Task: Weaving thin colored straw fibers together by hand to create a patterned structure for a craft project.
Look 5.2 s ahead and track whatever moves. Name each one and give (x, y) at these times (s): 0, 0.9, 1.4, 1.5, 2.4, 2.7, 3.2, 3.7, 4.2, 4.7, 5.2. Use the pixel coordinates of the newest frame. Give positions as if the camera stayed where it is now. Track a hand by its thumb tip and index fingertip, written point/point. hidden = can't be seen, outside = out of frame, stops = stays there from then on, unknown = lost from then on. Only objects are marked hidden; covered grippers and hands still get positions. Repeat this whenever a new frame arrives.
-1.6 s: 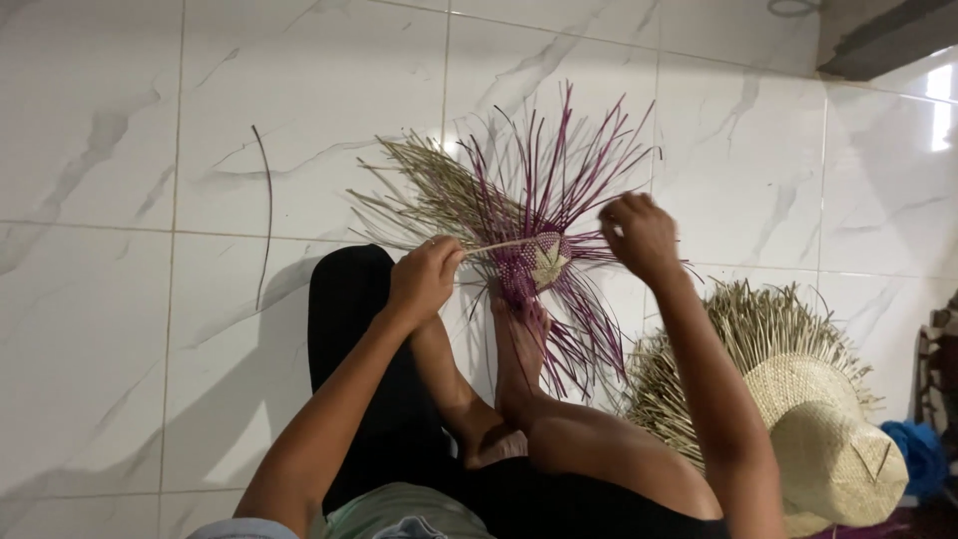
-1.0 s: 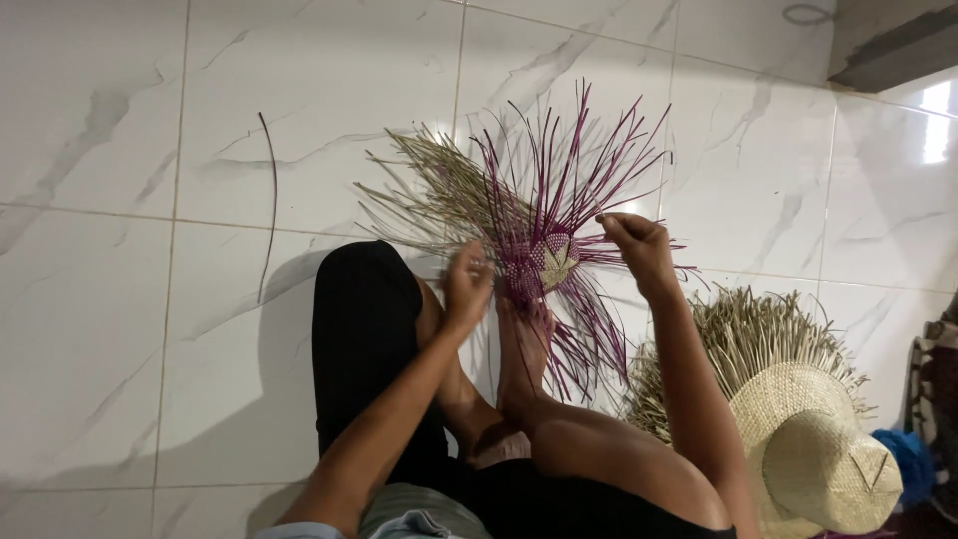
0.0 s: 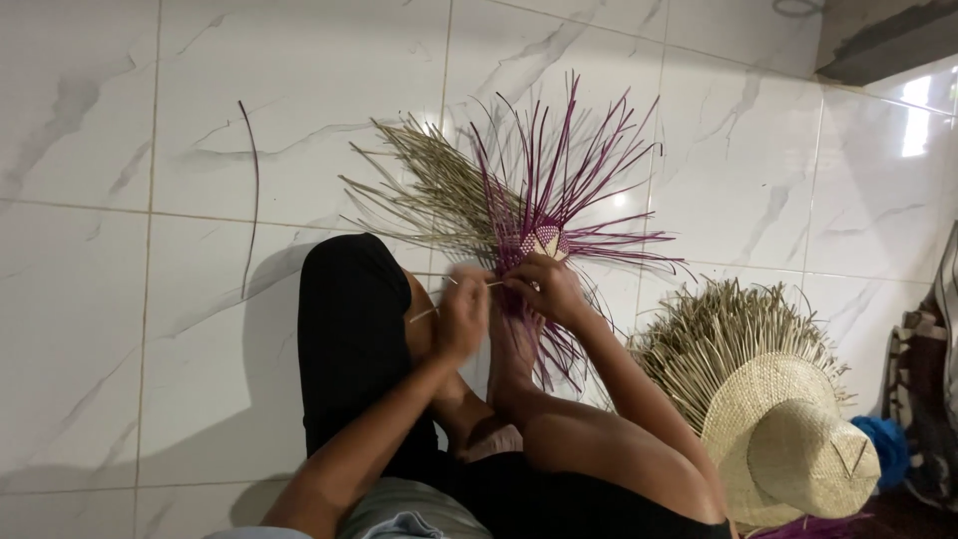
single natural straw strand: (482, 286) (482, 256) (493, 256) (492, 255) (513, 257) (515, 257) (512, 256) (512, 256) (511, 257) hidden hidden
left hand: (489, 283)/(494, 279) (511, 275)/(488, 272) (487, 256)/(483, 255) (488, 253)/(486, 253) (509, 260)/(510, 257) stops
right hand: (509, 284)/(509, 279) (513, 256)/(515, 253) (517, 257)/(521, 254) (519, 255)/(523, 253) (551, 238)/(555, 238) (537, 247)/(536, 244) (521, 261)/(520, 254) (521, 261)/(521, 250) (522, 262)/(522, 250) (545, 259)/(541, 238) (538, 280)/(531, 258)

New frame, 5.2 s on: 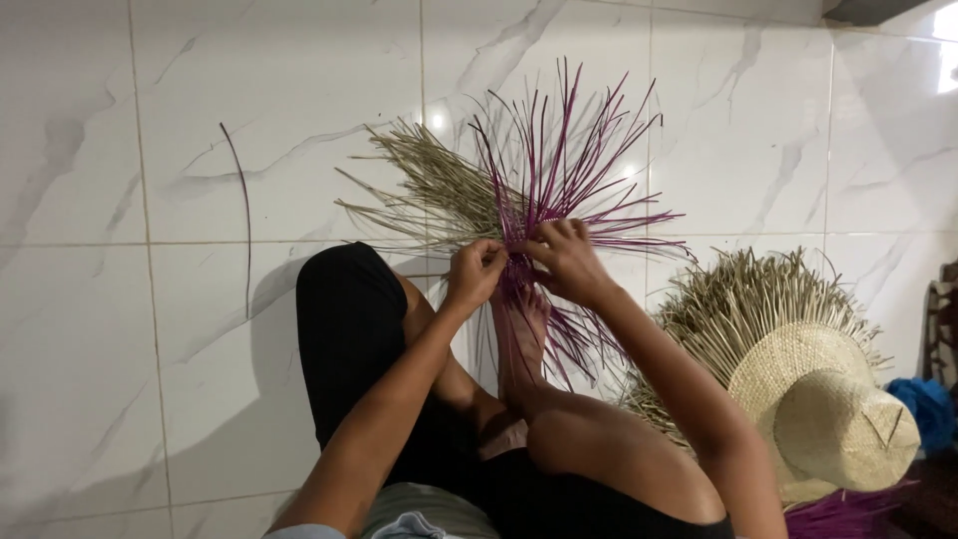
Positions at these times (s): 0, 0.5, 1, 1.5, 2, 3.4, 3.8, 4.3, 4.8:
right hand: (534, 271)/(524, 249) (502, 252)/(524, 243) (514, 253)/(517, 251) (512, 254)/(519, 253) (515, 253)/(526, 251) (527, 234)/(530, 237) (538, 248)/(548, 243) (537, 262)/(538, 259) (515, 301)/(518, 298)

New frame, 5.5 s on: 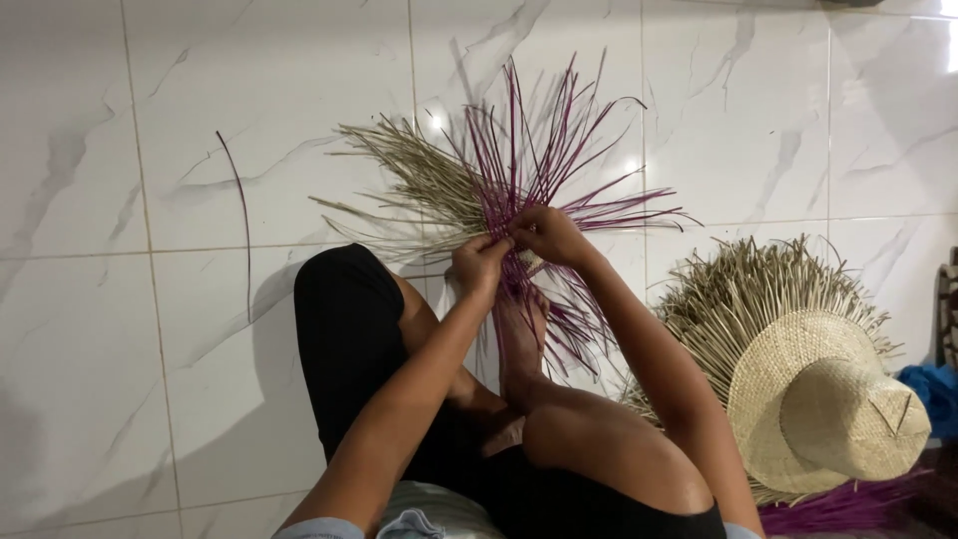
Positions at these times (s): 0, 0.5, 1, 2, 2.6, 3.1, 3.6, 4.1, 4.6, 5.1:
left hand: (511, 246)/(501, 244) (514, 240)/(504, 241) (494, 249)/(511, 247) (492, 252)/(488, 247) (492, 247)/(491, 241) (497, 248)/(497, 242) (496, 244)/(494, 241) stops
right hand: (513, 240)/(509, 234) (514, 237)/(514, 228) (429, 304)/(435, 296) (513, 229)/(519, 223) (535, 213)/(534, 212) (526, 244)/(527, 235) (493, 246)/(505, 234) (500, 246)/(509, 233) (500, 236)/(514, 225) (509, 247)/(514, 237)

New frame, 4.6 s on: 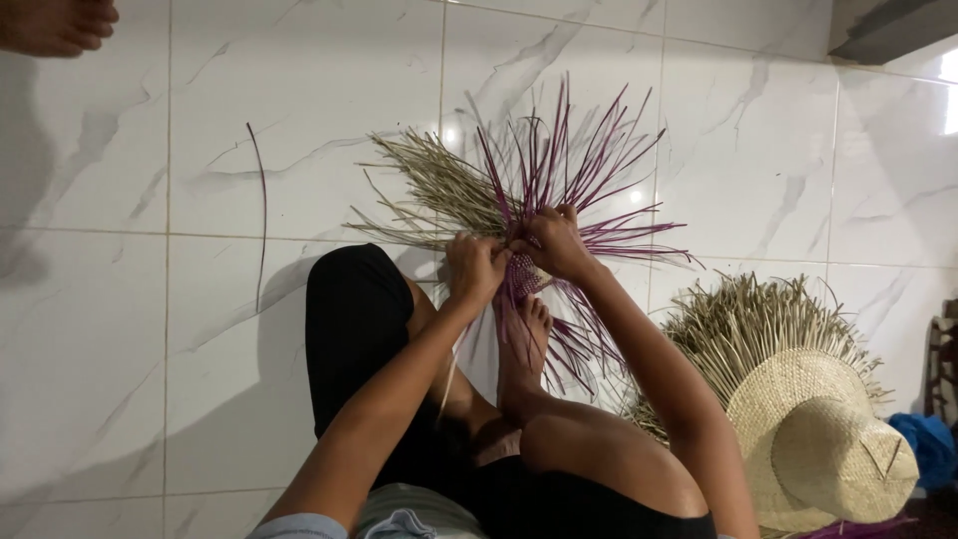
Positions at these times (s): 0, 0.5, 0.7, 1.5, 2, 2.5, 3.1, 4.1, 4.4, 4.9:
right hand: (510, 253)/(524, 243) (518, 264)/(524, 255) (516, 251)/(526, 245) (522, 258)/(530, 250) (519, 245)/(528, 238) (523, 268)/(529, 265) (540, 265)/(550, 260) (521, 247)/(530, 240) (530, 270)/(537, 264) (522, 254)/(519, 249)

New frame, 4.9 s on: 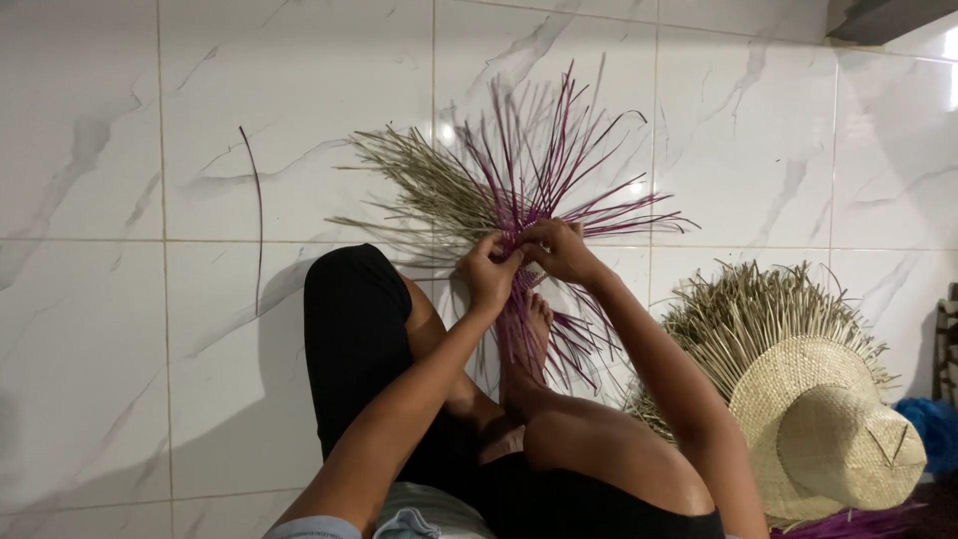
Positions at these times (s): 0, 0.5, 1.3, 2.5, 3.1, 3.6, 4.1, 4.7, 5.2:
left hand: (520, 252)/(507, 244) (521, 253)/(507, 246) (516, 250)/(507, 260) (504, 252)/(497, 251) (490, 255)/(489, 252) (497, 253)/(499, 249) stops
right hand: (522, 249)/(518, 244) (522, 252)/(524, 250) (515, 246)/(525, 244) (521, 242)/(525, 242) (523, 263)/(526, 279) (522, 267)/(516, 232) (507, 260)/(512, 242) (514, 252)/(532, 245) (503, 255)/(517, 244)

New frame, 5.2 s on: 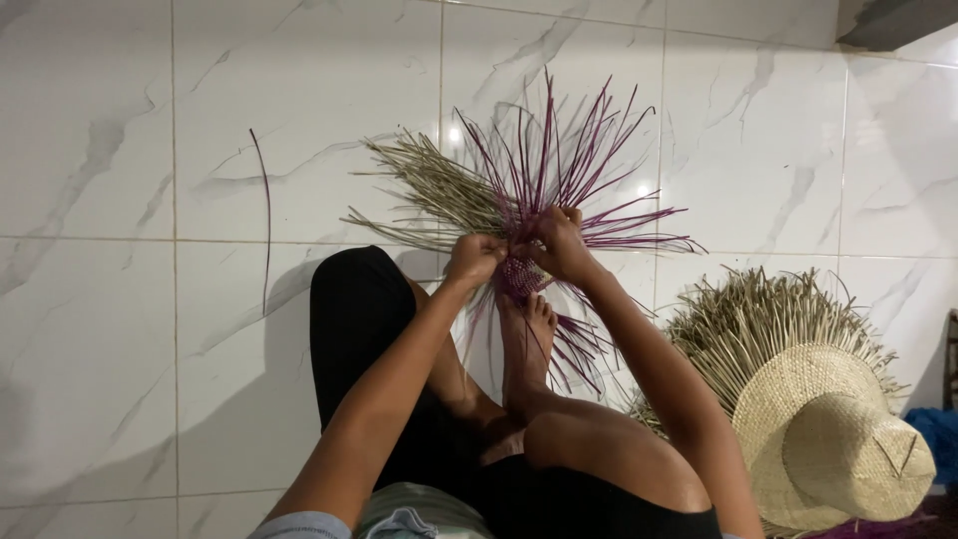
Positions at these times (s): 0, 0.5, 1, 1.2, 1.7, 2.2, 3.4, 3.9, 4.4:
right hand: (509, 258)/(524, 247) (514, 245)/(527, 240) (513, 256)/(525, 246) (518, 247)/(522, 244) (521, 255)/(529, 251) (522, 257)/(529, 250) (516, 244)/(524, 235) (523, 245)/(534, 238) (524, 244)/(524, 241)

